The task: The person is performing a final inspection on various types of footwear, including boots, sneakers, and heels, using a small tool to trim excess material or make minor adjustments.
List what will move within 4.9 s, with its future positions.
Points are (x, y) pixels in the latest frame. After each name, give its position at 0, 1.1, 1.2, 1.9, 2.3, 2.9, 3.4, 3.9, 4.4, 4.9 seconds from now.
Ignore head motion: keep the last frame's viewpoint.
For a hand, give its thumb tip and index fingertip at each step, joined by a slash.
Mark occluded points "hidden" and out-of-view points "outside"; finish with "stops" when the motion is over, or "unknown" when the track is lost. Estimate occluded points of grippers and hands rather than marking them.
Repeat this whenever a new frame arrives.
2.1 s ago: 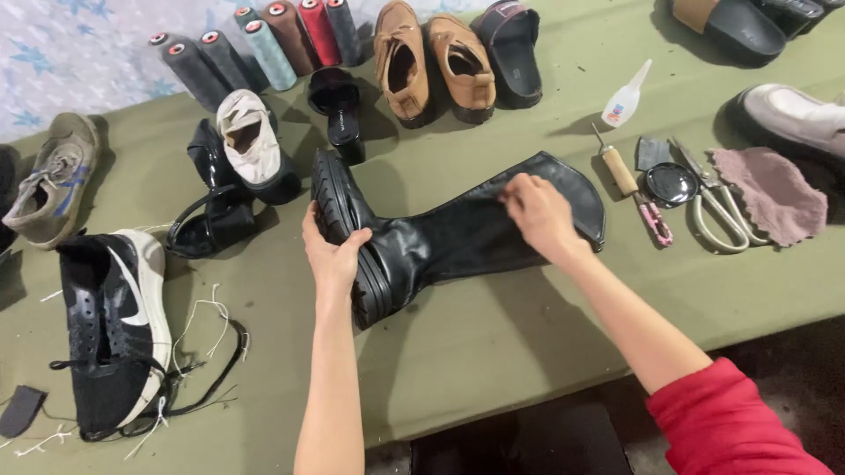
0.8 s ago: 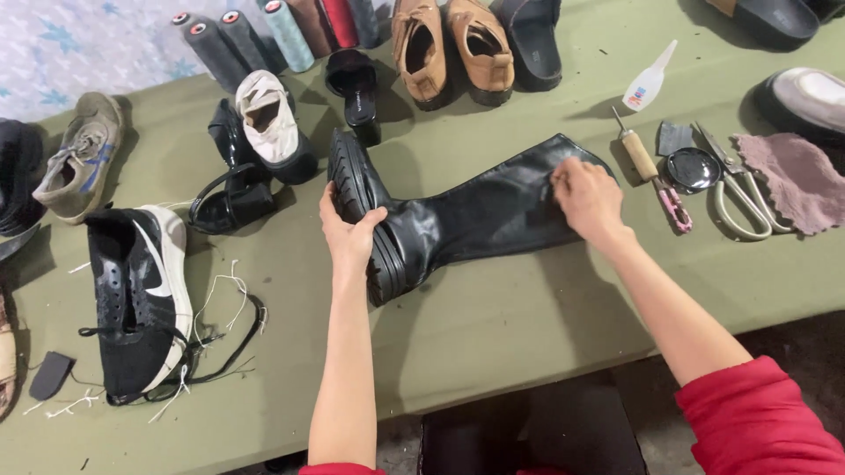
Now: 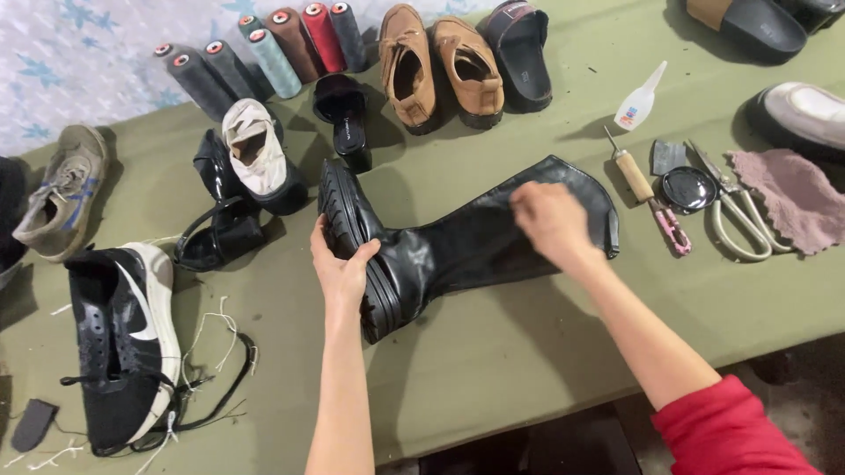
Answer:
tall black leather boot: (457, 247) (459, 247) (456, 246) (465, 230) (458, 239) (459, 244) (455, 242) (450, 245) (454, 250) (449, 241)
small brown polishing pad: hidden hidden hidden hidden (437, 246) (406, 277) (428, 259) hidden hidden hidden
right hand: (521, 211)/(519, 202) (597, 184)/(596, 181) (553, 192)/(549, 187) (417, 254)/(410, 246) (443, 239)/(437, 231) (407, 276)/(398, 262) (431, 256)/(423, 246) (466, 256)/(462, 248) (598, 209)/(593, 203) (430, 281)/(427, 274)

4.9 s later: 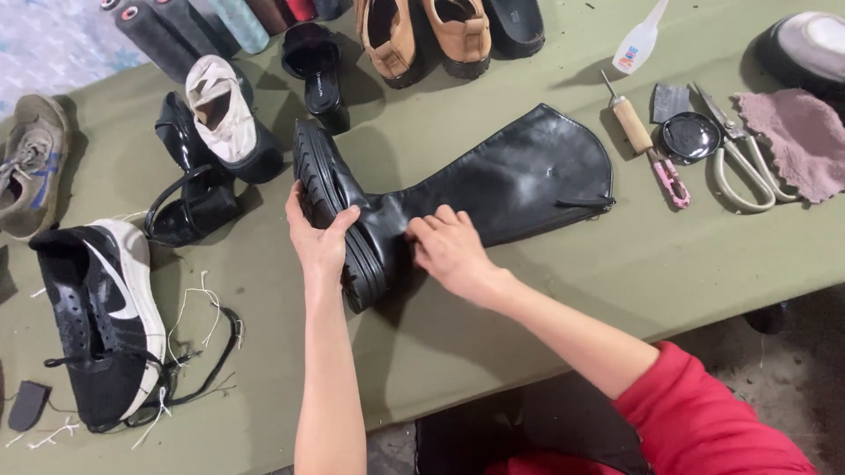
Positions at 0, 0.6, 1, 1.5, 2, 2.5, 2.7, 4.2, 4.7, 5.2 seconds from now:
right hand: (418, 247)/(415, 240) (546, 207)/(540, 198) (607, 183)/(604, 175) (523, 159)/(518, 154) (497, 159)/(494, 157) (516, 134)/(516, 127) (545, 127)/(543, 119) (428, 185)/(428, 188) (530, 138)/(523, 133) (453, 178)/(450, 172)

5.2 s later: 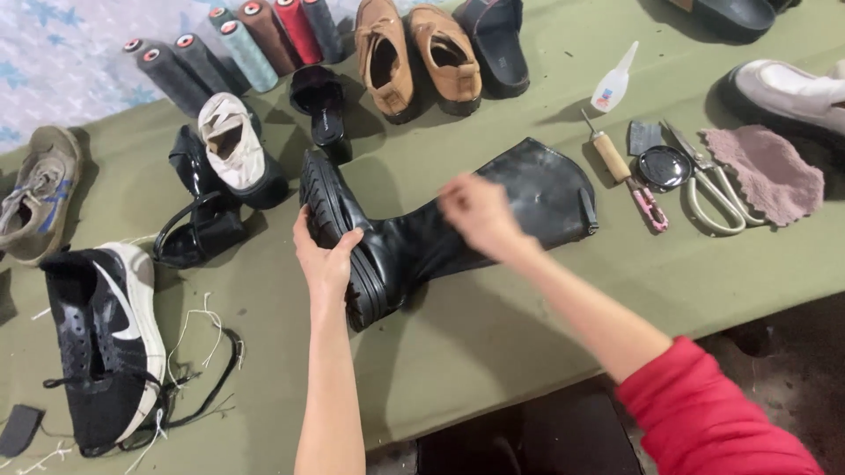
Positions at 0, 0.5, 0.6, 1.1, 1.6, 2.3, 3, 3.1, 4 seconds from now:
right hand: (448, 204)/(444, 198) (429, 220)/(430, 218) (443, 214)/(443, 212) (546, 170)/(546, 166) (394, 260)/(388, 252) (571, 183)/(570, 178) (572, 165)/(570, 161) (550, 168)/(546, 160) (547, 190)/(545, 185)

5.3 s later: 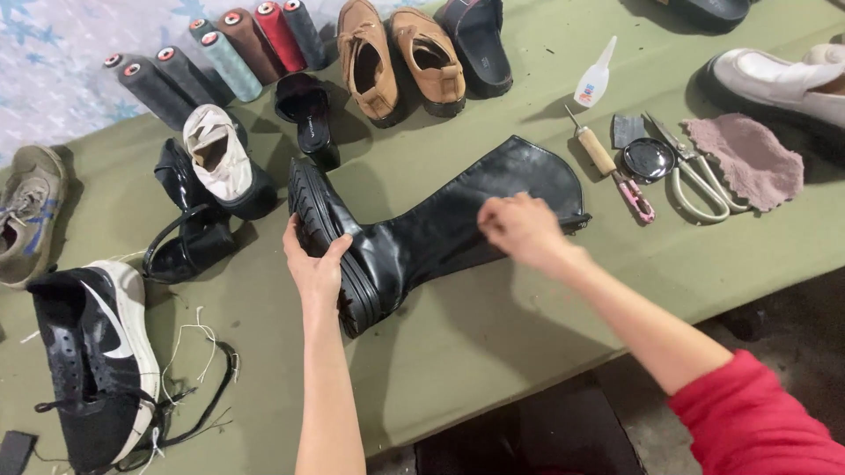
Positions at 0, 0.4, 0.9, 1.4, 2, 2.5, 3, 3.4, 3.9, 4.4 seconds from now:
right hand: (489, 228)/(489, 223) (559, 201)/(561, 195) (408, 268)/(405, 255) (530, 216)/(525, 210) (451, 248)/(449, 243) (574, 200)/(573, 194) (404, 254)/(402, 248) (529, 198)/(528, 189) (438, 224)/(435, 223) (536, 173)/(532, 168)

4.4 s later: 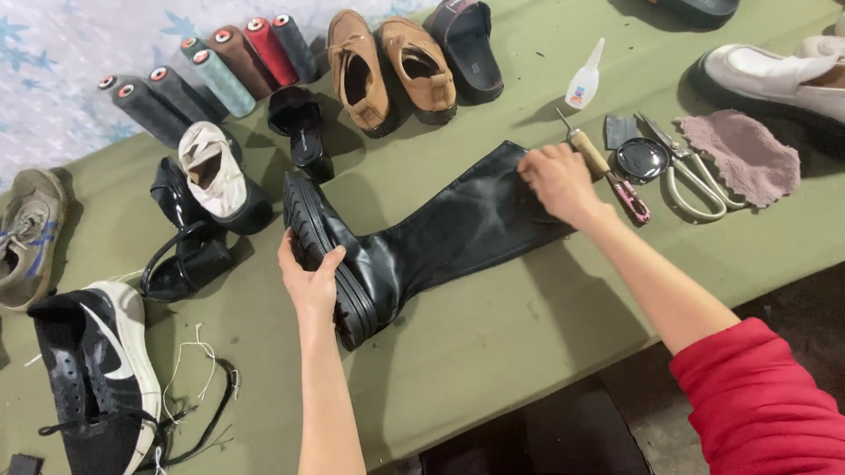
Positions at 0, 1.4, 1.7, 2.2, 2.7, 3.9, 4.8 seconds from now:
small brown polishing pad: hidden hidden hidden hidden (361, 250) (377, 284) (399, 288)
right hand: (530, 175)/(525, 170) (420, 207)/(424, 216) (418, 213)/(425, 212) (519, 149)/(519, 144) (360, 248)/(356, 242) (369, 283)/(364, 274) (394, 288)/(386, 279)

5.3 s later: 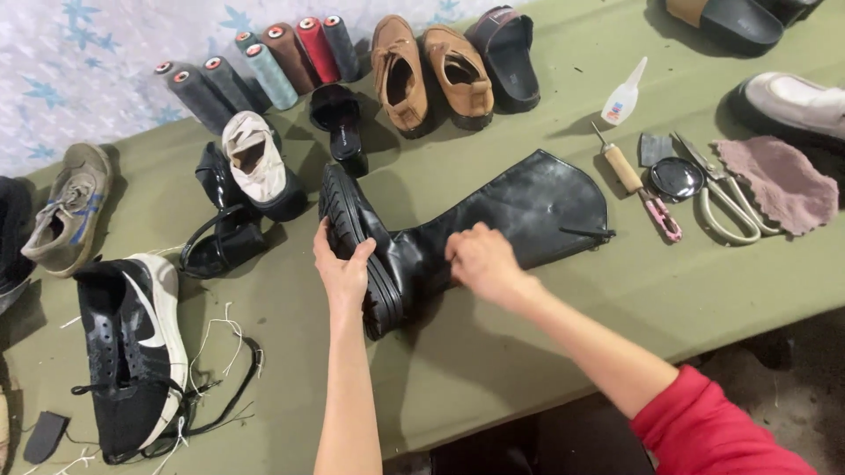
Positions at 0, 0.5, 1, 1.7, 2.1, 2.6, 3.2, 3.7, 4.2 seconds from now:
right hand: (457, 263)/(455, 260) (480, 256)/(479, 256) (568, 226)/(567, 222) (471, 234)/(473, 232) (582, 198)/(576, 196) (496, 211)/(497, 209) (492, 196)/(490, 194) (540, 172)/(539, 163) (435, 236)/(432, 229)

